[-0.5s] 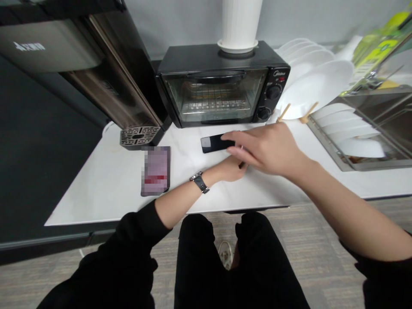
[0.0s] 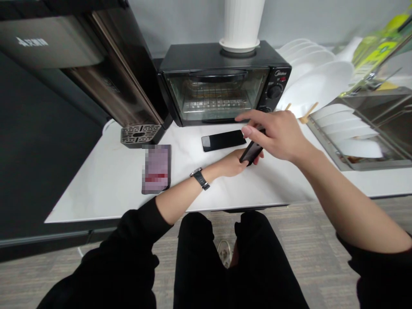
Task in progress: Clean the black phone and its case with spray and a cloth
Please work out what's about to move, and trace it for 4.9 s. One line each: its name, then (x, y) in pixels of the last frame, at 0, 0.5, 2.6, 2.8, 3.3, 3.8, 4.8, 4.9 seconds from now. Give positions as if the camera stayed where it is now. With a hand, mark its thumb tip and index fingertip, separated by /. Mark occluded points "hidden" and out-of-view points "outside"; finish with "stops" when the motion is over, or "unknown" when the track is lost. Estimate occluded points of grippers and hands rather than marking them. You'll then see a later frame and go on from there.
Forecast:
black phone with rear cameras: (254, 149) (248, 153) (260, 173) (260, 175) (264, 172) (250, 181) (232, 189) (234, 185)
light grey cleaning cloth: hidden hidden (279, 171) (270, 171) (260, 166) (260, 176) (244, 181) (242, 181)
left hand: (248, 162)/(259, 163) (250, 161)/(259, 163) (255, 186)/(258, 157) (255, 187)/(261, 154) (252, 189)/(262, 142) (248, 194)/(248, 154) (229, 209)/(219, 171) (227, 208)/(217, 170)
right hand: (236, 132)/(231, 120) (239, 130)/(219, 99) (303, 160)/(287, 144) (277, 189)/(277, 164) (236, 202)/(239, 164) (260, 197)/(249, 180) (234, 203)/(233, 175) (223, 214)/(226, 180)

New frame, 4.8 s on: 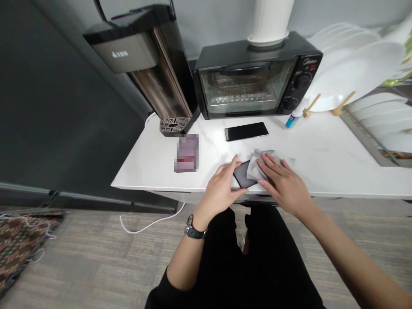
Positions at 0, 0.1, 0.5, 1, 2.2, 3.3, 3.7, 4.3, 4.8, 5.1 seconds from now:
black phone with rear cameras: (253, 171) (255, 168) (257, 167) (259, 168) stops
light grey cleaning cloth: (265, 166) (264, 165) (258, 168) (250, 171) (258, 165) (264, 163) (249, 167) (275, 159) (249, 175) (285, 165)
right hand: (254, 184)/(255, 160) (243, 192)/(247, 164) (243, 191)/(247, 162) (245, 191)/(244, 163) (246, 184)/(248, 157) (248, 187)/(257, 155) (248, 189)/(253, 156) (255, 183)/(268, 152) (249, 200)/(255, 165) (268, 182)/(279, 154)

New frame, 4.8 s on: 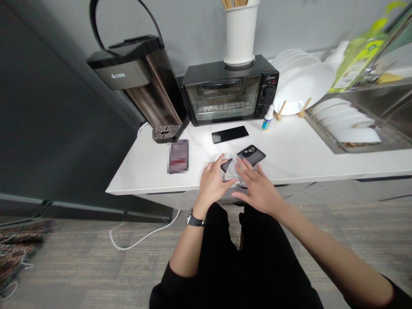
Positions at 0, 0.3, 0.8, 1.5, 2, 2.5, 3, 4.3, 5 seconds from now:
light grey cleaning cloth: (233, 170) (261, 159) (243, 152) (241, 156) (246, 153) (247, 154) (250, 150) (239, 162) (239, 166)
right hand: (234, 191)/(238, 161) (249, 175)/(257, 151) (238, 169)/(240, 150) (239, 165)/(240, 151) (238, 162)/(245, 145) (231, 168)/(242, 149) (232, 157)/(244, 151) (235, 181)/(235, 161) (238, 185)/(235, 161)

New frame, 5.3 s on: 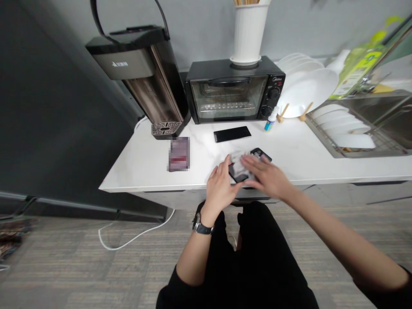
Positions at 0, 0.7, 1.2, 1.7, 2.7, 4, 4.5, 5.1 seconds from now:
light grey cleaning cloth: (242, 164) (255, 158) (234, 177) (265, 160) (245, 163) (249, 169) (262, 168) (250, 164)
right hand: (243, 188)/(238, 163) (249, 178)/(257, 151) (227, 201)/(226, 173) (256, 176)/(262, 153) (231, 185)/(235, 159) (243, 192)/(243, 167) (279, 165)/(272, 158) (244, 155)/(241, 147)

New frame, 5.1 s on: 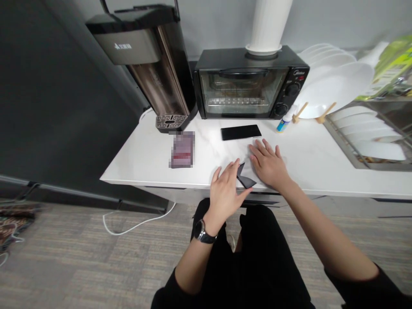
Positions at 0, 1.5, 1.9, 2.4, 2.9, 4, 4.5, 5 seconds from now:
black phone with rear cameras: (251, 172) hidden (261, 171) (261, 171) (261, 171) (251, 170) (242, 170) (245, 170)
light grey cleaning cloth: (257, 166) (245, 173) (245, 174) (251, 171) (260, 158) (242, 170) (256, 169) (247, 169)
left hand: (251, 187)/(240, 159) (246, 191)/(234, 168) (247, 192)/(241, 173) (241, 188)/(242, 176) (237, 144)/(237, 150) (244, 198)/(251, 172) (266, 199)/(270, 173) (259, 197)/(260, 168)
right hand: (251, 156)/(249, 146) (248, 155)/(244, 139) (259, 193)/(250, 176) (265, 182)/(256, 179) (285, 150)/(280, 163) (266, 183)/(260, 151) (267, 182)/(263, 148) (265, 183)/(263, 148)

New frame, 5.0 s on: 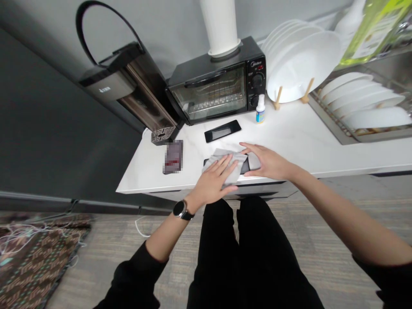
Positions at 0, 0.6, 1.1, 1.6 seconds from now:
light grey cleaning cloth: (225, 166) (205, 167) (209, 168) (222, 166)
left hand: (239, 190)/(238, 163) (220, 186)/(217, 162) (226, 186)/(224, 163) (239, 186)/(237, 161)

